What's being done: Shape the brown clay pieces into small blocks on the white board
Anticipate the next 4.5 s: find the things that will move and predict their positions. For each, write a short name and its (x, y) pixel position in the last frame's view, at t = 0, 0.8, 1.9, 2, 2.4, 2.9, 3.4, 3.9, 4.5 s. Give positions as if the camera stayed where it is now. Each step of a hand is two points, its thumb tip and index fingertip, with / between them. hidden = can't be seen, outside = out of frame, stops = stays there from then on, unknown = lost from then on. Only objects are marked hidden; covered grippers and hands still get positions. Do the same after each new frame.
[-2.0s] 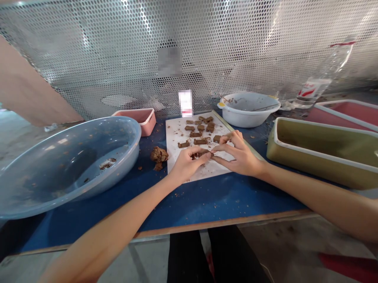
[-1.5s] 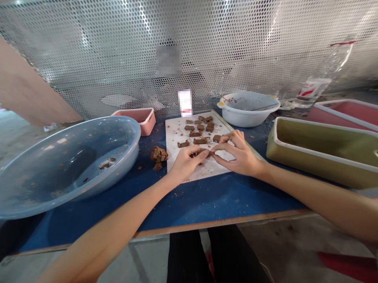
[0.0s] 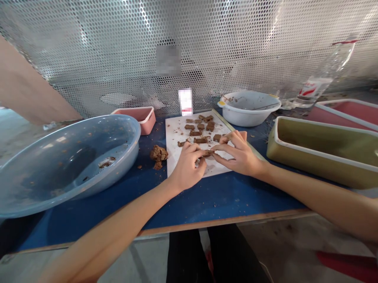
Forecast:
left hand: (203, 158)/(212, 160) (197, 153)/(206, 149) (199, 153)/(206, 153) (199, 153)/(206, 154) (199, 153)/(206, 154) (199, 153)/(206, 154) (198, 154)/(205, 154) (196, 155)/(204, 152) (200, 156)/(203, 151)
right hand: (214, 153)/(212, 151) (213, 152)/(211, 151) (213, 155)/(212, 158) (213, 155)/(213, 158) (213, 155)/(214, 158) (212, 155)/(214, 158) (212, 154)/(214, 157) (210, 154)/(212, 154) (211, 155)/(213, 152)

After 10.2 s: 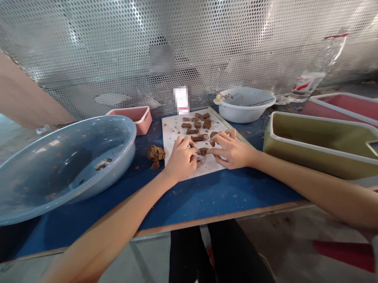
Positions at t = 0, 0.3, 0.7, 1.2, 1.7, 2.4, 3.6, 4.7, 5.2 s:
left hand: (191, 153)/(200, 157) (192, 153)/(199, 156) (192, 153)/(200, 155) (191, 153)/(200, 155) (191, 153)/(200, 155) (190, 153)/(199, 156) (206, 156)/(203, 152) stops
right hand: (215, 154)/(209, 153) (214, 154)/(207, 153) (214, 154)/(207, 153) (214, 154)/(207, 152) (214, 155)/(206, 154) (205, 152)/(207, 151) (212, 150)/(208, 148) unknown

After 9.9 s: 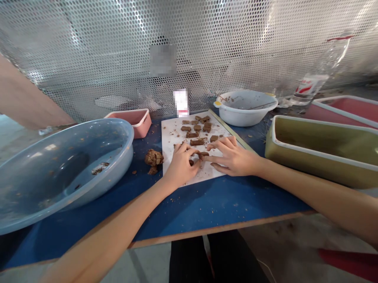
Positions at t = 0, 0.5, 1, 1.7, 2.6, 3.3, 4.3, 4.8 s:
left hand: (200, 158)/(201, 156) (199, 159)/(198, 157) (200, 159)/(199, 158) (199, 159)/(200, 155) (188, 153)/(196, 152) stops
right hand: (214, 163)/(202, 159) (215, 162)/(206, 158) (215, 162)/(206, 158) (206, 156)/(204, 155) (212, 151)/(217, 155) (212, 151)/(216, 154) (213, 151)/(213, 153) (215, 149)/(219, 157)

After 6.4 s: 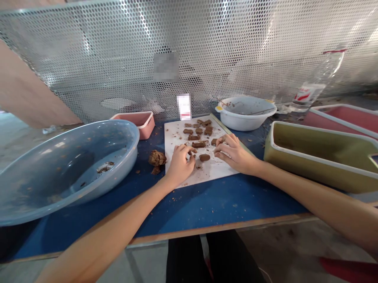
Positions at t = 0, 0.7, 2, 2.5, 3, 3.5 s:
left hand: (190, 158)/(196, 154) (197, 161)/(199, 148) (196, 162)/(201, 148) stops
right hand: (215, 153)/(215, 155) (208, 158)/(207, 157) (205, 162)/(208, 162) stops

